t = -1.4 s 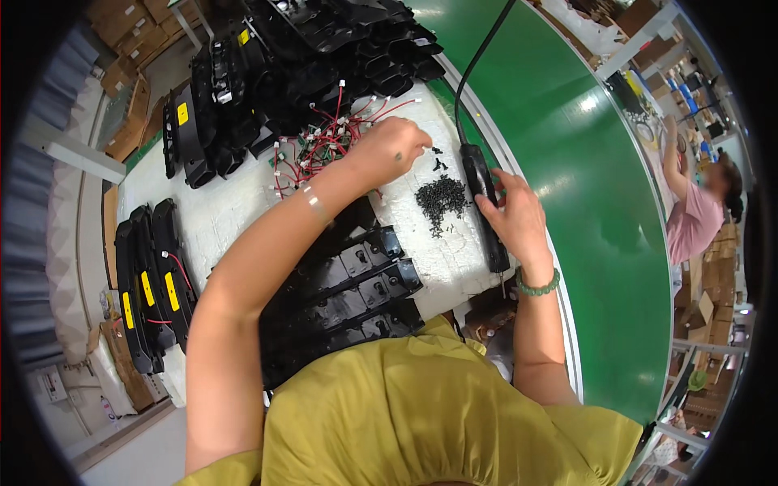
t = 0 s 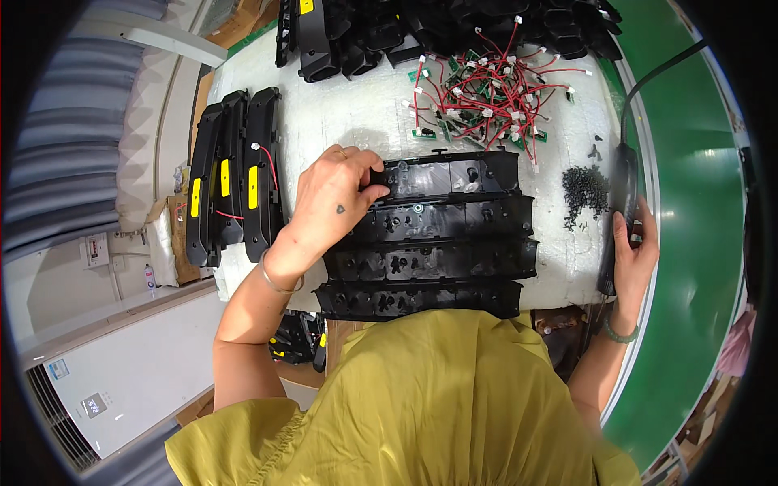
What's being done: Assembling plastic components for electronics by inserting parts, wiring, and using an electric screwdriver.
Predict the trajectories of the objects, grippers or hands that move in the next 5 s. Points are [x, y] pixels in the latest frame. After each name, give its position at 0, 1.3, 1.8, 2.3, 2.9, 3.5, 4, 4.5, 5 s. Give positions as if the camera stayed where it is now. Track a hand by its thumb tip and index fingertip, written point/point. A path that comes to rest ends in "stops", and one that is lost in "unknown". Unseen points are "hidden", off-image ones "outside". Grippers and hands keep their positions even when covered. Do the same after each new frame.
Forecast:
left hand: [377, 184]/[374, 172] [386, 217]/[387, 190] [389, 225]/[391, 209] [583, 152]/[583, 151] [515, 157]/[525, 150] [392, 269]/[392, 263] [422, 257]/[419, 249] [586, 143]/[601, 144] [398, 262]/[407, 242]

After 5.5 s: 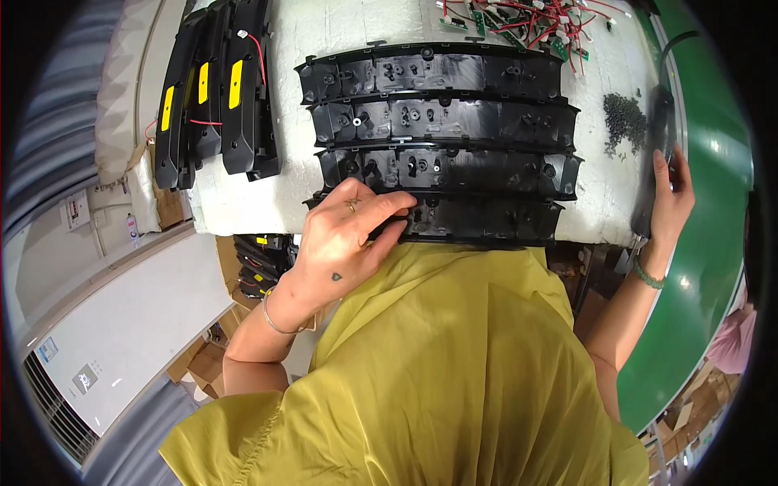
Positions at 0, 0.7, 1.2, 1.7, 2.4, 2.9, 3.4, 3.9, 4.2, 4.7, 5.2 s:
black electric screwdriver: [656, 160] [656, 160] [743, 247] hidden hidden hidden hidden hidden hidden hidden hidden
left hand: [396, 223]/[407, 201] [409, 228]/[415, 211] [459, 242]/[470, 180] [466, 230]/[478, 163] [613, 158]/[631, 134] [614, 168]/[611, 148] [610, 174]/[601, 149] [599, 210]/[629, 160] outside outside outside
right hand: [657, 150]/[671, 141] [662, 159]/[685, 155] [737, 262]/[740, 179] unknown

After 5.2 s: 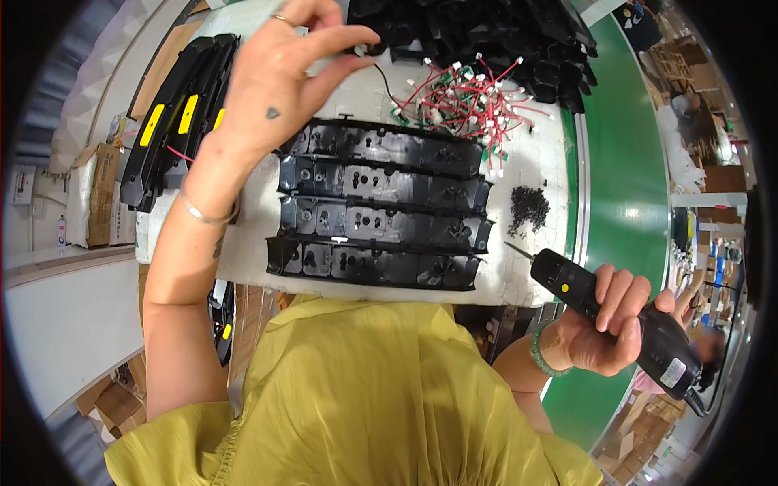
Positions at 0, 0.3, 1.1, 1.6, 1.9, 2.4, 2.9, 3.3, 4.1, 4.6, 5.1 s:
black electric screwdriver: [617, 316] [572, 330] [451, 359] [427, 351] [413, 348] [397, 370] [619, 284] [603, 278] [617, 329] [565, 349] [402, 345]
green circuit board with red wire: [363, 50] [331, 223] [367, 265] [371, 262] [374, 261] [361, 264] [361, 265] hidden hidden hidden [356, 264]
left hand: [350, 58]/[366, 35] [314, 224]/[323, 199] [349, 278]/[349, 270] [346, 282]/[348, 276] [349, 278]/[357, 271] [344, 281]/[350, 271] [354, 279]/[353, 265] [377, 268]/[376, 251] [516, 252]/[515, 242] [424, 254]/[439, 227] [346, 275]/[348, 253]
right hand: [634, 328]/[667, 297] [590, 356]/[638, 316] [443, 395]/[499, 358] [411, 378]/[453, 353] [383, 370]/[429, 353] [351, 369]/[366, 355] [626, 265]/[645, 248] [613, 262]/[625, 253] [648, 367]/[668, 345] [569, 410]/[615, 391] [373, 406]/[416, 378]

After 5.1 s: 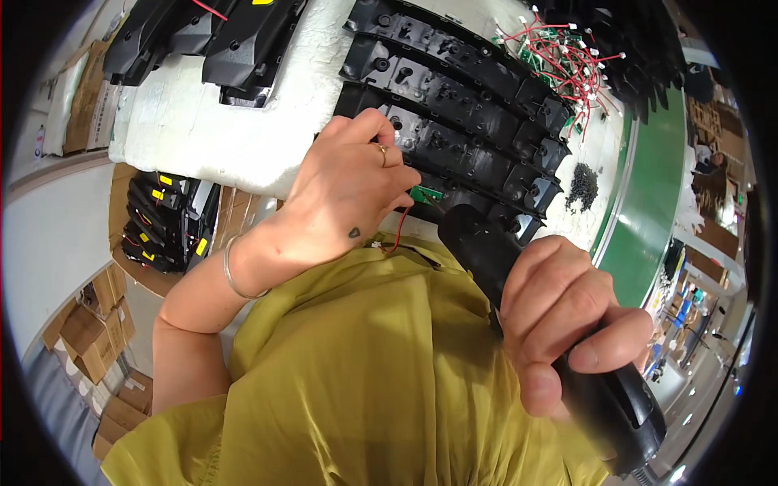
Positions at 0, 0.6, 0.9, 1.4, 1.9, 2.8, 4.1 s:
black electric screwdriver: [562, 326] [531, 322] [523, 309] [583, 333] [582, 337] [513, 336] [647, 298]
left hand: [399, 205]/[414, 179] [404, 200]/[417, 181] [404, 200]/[417, 179] [423, 217]/[444, 177] [433, 235]/[462, 202] [401, 202]/[417, 187] [495, 191]/[515, 174]
right hand: [507, 402]/[582, 368] [459, 357]/[542, 332] [463, 344]/[526, 318] [587, 431]/[648, 391] [584, 437]/[646, 392] [425, 384]/[509, 346] [654, 293]/[670, 284]

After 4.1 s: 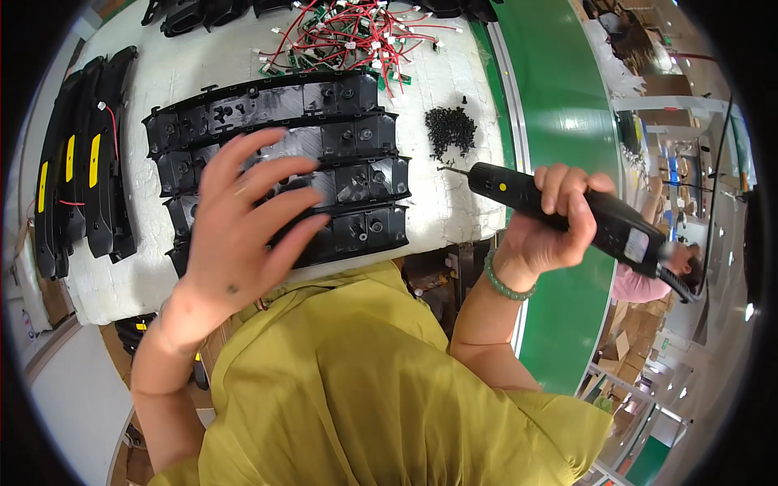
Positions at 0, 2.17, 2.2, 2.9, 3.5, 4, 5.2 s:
black electric screwdriver: [574, 213] [601, 243] [598, 242] [369, 336] [351, 292] [284, 314] [559, 198]
green circuit board with red wire: hidden [251, 4] [239, 2] [262, 206] hidden hidden hidden
left hand: [312, 216]/[314, 192] [244, 32]/[262, 10] [227, 23]/[243, 1] [255, 210]/[247, 208] [270, 207]/[262, 201] [264, 217]/[262, 205] [299, 204]/[295, 186]
right hand: [580, 202]/[599, 179] [622, 259]/[646, 230] [622, 257]/[646, 226] [348, 360]/[389, 313] [314, 300]/[342, 254] [252, 332]/[270, 300] [549, 172]/[569, 153]

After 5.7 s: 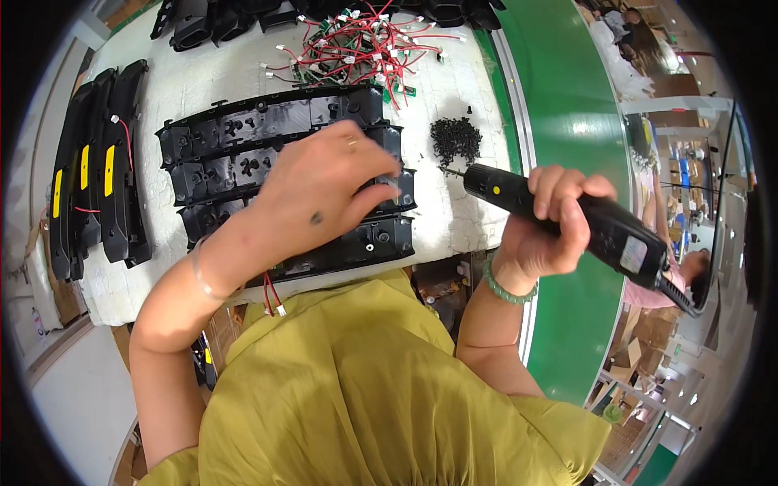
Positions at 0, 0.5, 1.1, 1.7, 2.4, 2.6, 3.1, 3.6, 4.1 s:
black electric screwdriver: [569, 216] [599, 243] [601, 252] [605, 254] [455, 290] [338, 281] [258, 291] [233, 295] [326, 331]
left hand: [387, 189]/[386, 169] [457, 172]/[462, 161] [465, 172]/[465, 162] [456, 183]/[457, 175] [257, 188]/[251, 179] [260, 223]/[254, 211] [268, 217]/[258, 216] [266, 215]/[257, 213] [207, 194]/[221, 192]
right hand: [573, 206]/[595, 180] [618, 258]/[646, 231] [629, 282]/[654, 257] [609, 286]/[650, 253] [468, 350]/[532, 300] [327, 322]/[366, 265] [245, 313]/[251, 274] [218, 301]/[217, 262] outside

